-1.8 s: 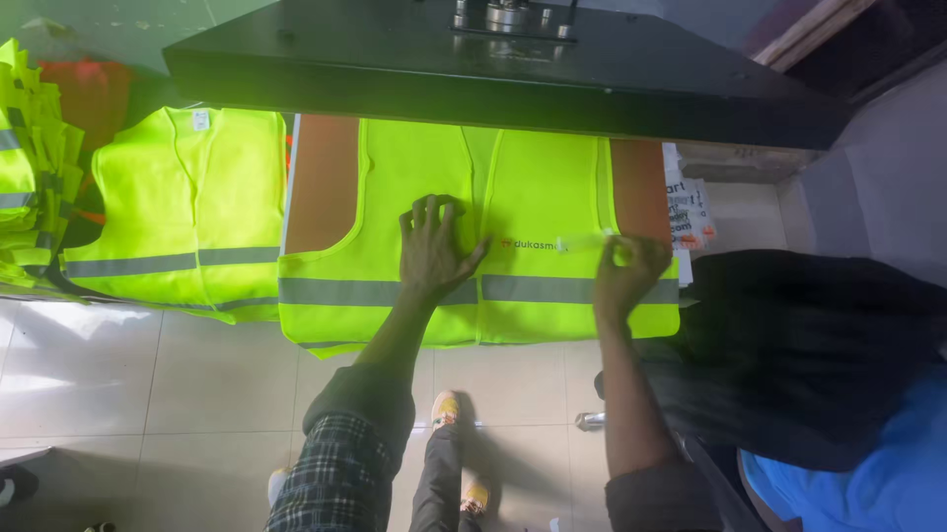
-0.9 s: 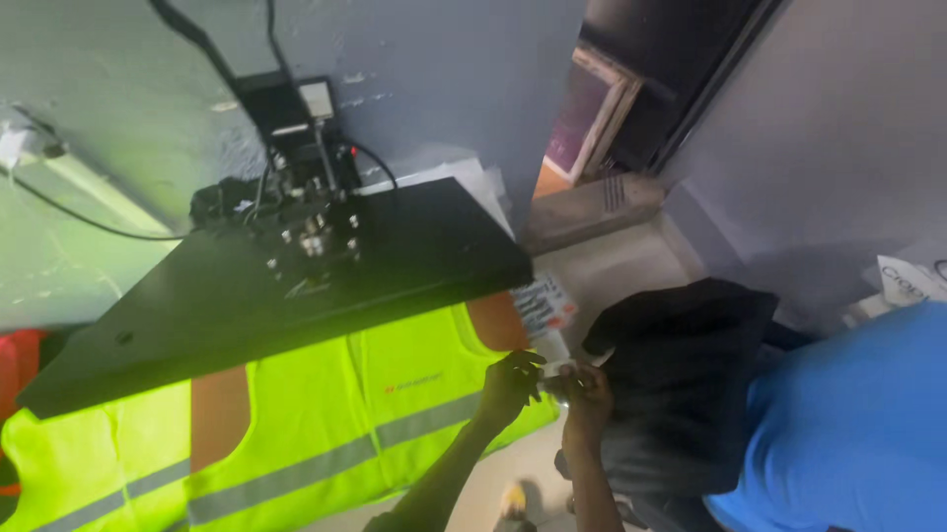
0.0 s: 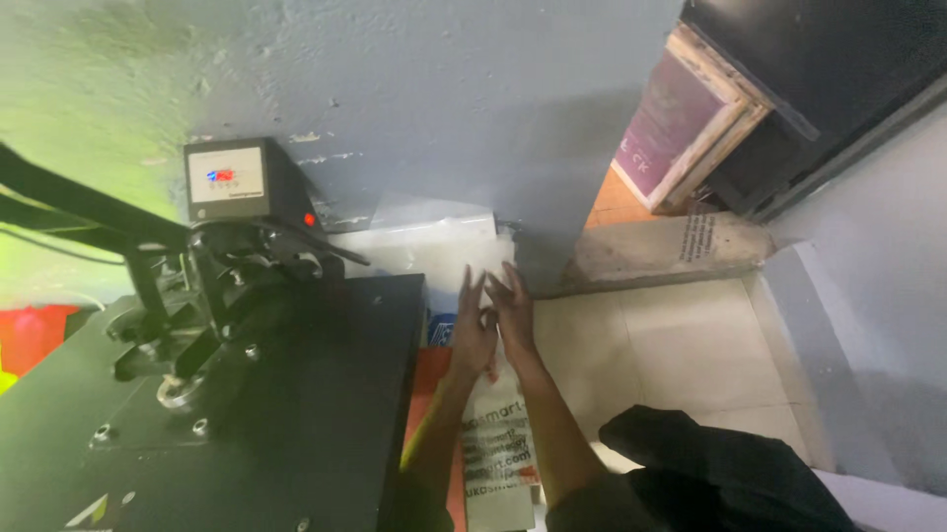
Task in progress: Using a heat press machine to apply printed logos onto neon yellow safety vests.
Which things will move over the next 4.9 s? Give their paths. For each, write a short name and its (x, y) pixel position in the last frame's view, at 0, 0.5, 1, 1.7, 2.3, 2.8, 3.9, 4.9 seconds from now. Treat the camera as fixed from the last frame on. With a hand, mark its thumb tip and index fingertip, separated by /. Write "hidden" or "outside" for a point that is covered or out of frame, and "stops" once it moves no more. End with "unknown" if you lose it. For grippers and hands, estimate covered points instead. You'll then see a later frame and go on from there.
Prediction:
black heat press top platen with lever handle: (192, 421) (192, 421) (192, 421) (192, 421) (299, 399) (228, 441) (321, 383) (294, 416)
left hand: (478, 304)/(468, 266) (469, 491)/(480, 464) outside outside outside outside (214, 478)/(239, 478) (168, 445)/(216, 454)
right hand: (487, 284)/(506, 260) (471, 469)/(470, 455) outside outside outside outside (256, 494)/(279, 475) (239, 426)/(264, 454)

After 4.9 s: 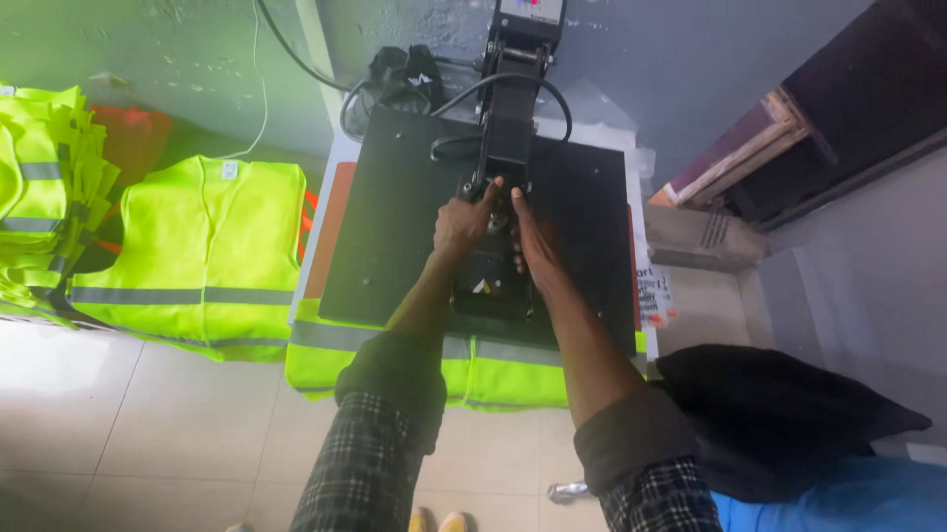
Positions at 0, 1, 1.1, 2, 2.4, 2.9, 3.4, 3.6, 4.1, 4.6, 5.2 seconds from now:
neon yellow safety vest: (481, 372) (481, 372) (481, 372) (481, 372) (481, 372) (481, 372) (486, 305) (475, 304) (421, 341) (449, 496) outside
black heat press top platen with lever handle: (485, 236) (487, 237) (491, 232) (518, 139) (516, 158) stops
left hand: (501, 180)/(478, 222) (507, 121)/(525, 115) (505, 73)/(521, 104) outside outside (334, 268)/(317, 285) (424, 317)/(426, 299) (526, 334)/(519, 324) (447, 264)/(469, 233) outside (418, 526)/(430, 524)
right hand: (519, 197)/(512, 234) (567, 89)/(545, 153) (593, 70)/(572, 132) outside (786, 108)/(779, 97) (628, 296)/(625, 313) (628, 377)/(646, 384) (626, 378)/(637, 380) (421, 423)/(414, 417) (533, 322)/(527, 320) (572, 258)/(584, 260)

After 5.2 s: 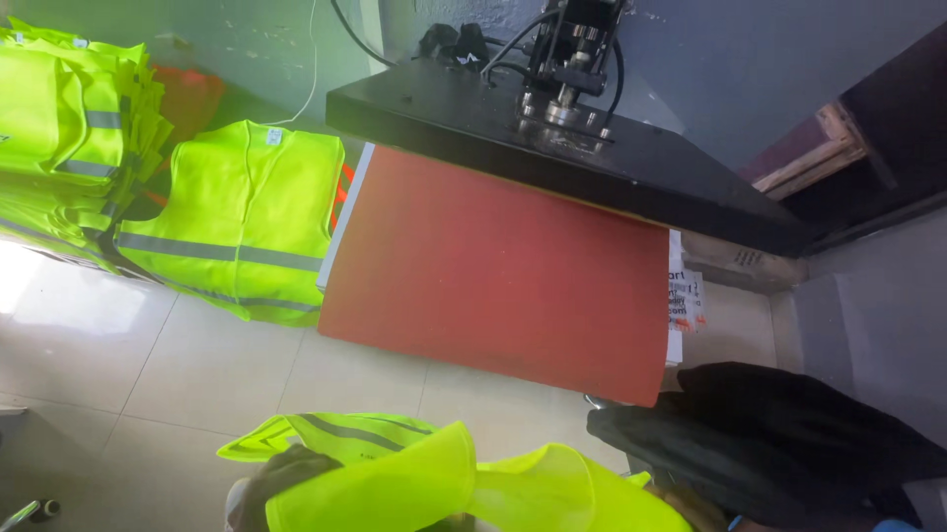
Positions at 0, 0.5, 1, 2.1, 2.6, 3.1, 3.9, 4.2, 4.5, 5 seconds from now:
neon yellow safety vest: (459, 485) (506, 319) (509, 299) (507, 298) (508, 287) (512, 277) (504, 284) (501, 289) (501, 293) (509, 280)
left hand: (439, 488)/(451, 488) (427, 216)/(405, 183) (431, 208)/(426, 188) (342, 269)/(327, 273) (356, 239)/(343, 238) (350, 227)/(335, 215) (338, 261)/(327, 259) (326, 277)/(319, 281) (324, 284)/(320, 290) (341, 279)/(323, 276)
right hand: (608, 256)/(620, 260) (610, 249)/(639, 249) (627, 248)/(638, 238) (657, 356)/(667, 363) (657, 341)/(658, 355) (664, 331)/(664, 343) (658, 351)/(671, 362) (658, 391)/(667, 402) (658, 389)/(672, 395) (660, 363)/(673, 370)

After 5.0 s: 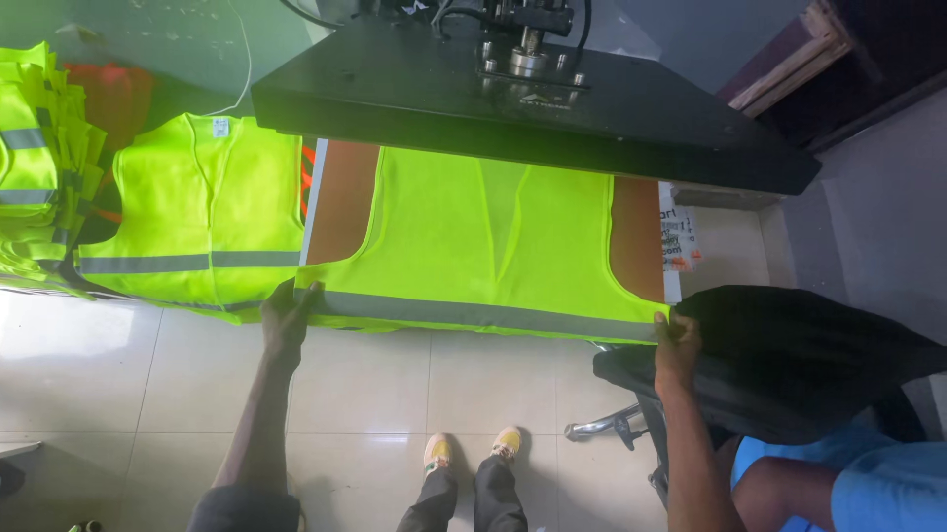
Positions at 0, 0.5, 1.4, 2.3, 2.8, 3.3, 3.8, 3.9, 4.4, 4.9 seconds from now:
large printed logo transfer sheet: hidden hidden (666, 210) (763, 211) (494, 244) (501, 233) stops
left hand: (317, 280)/(298, 278) (316, 264)/(292, 253) (700, 257)/(680, 247) (671, 211)/(650, 200) (440, 249)/(434, 236) (443, 241)/(435, 228) stops
right hand: (656, 313)/(670, 317) (672, 301)/(680, 304) (701, 230)/(690, 238) (783, 220)/(794, 218) (535, 244)/(544, 244) (544, 236)/(557, 209) (543, 246)/(550, 224) (542, 245)/(550, 224) (537, 249)/(548, 227) (525, 257)/(542, 229)

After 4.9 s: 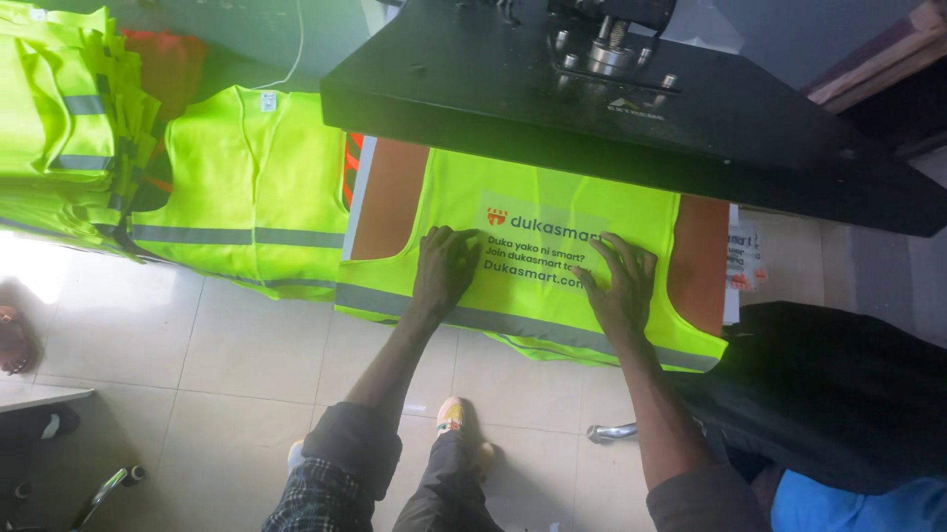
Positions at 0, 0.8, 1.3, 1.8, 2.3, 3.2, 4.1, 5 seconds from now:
left hand: (477, 245)/(477, 234) (495, 203)/(467, 166) (491, 206)/(468, 171) (489, 209)/(466, 177) (494, 218)/(469, 174) (494, 220)/(468, 172) (492, 213)/(476, 171) (480, 234)/(462, 195)
right hand: (570, 272)/(593, 243) (584, 265)/(604, 234) (618, 242)/(639, 215) (617, 244)/(639, 216) (605, 248)/(639, 214) (608, 245)/(639, 214) (628, 243)/(650, 211) (611, 259)/(631, 231)

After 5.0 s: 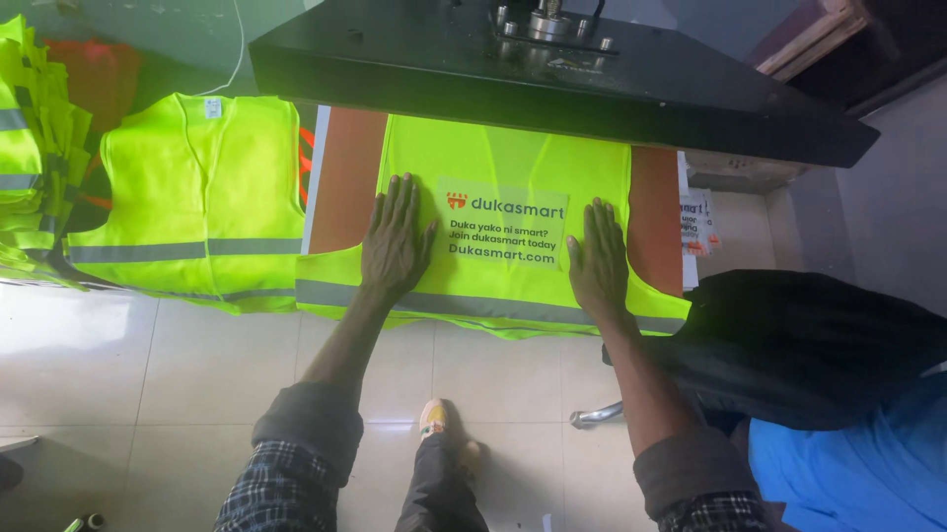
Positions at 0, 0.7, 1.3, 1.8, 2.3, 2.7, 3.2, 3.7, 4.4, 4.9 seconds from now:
left hand: (437, 221)/(416, 184) (439, 216)/(417, 179) (454, 188)/(432, 153) (448, 191)/(425, 155) (445, 193)/(424, 155) (446, 193)/(425, 156) (439, 194)/(425, 156) (438, 189)/(424, 155) (321, 220)/(310, 219) (335, 200)/(325, 192)
right hand: (569, 238)/(586, 209) (569, 230)/(590, 202) (569, 211)/(593, 183) (565, 215)/(594, 186) (563, 218)/(593, 187) (565, 218)/(594, 189) (566, 219)/(594, 188) (570, 217)/(596, 186) (681, 262)/(681, 261) (685, 233)/(691, 233)

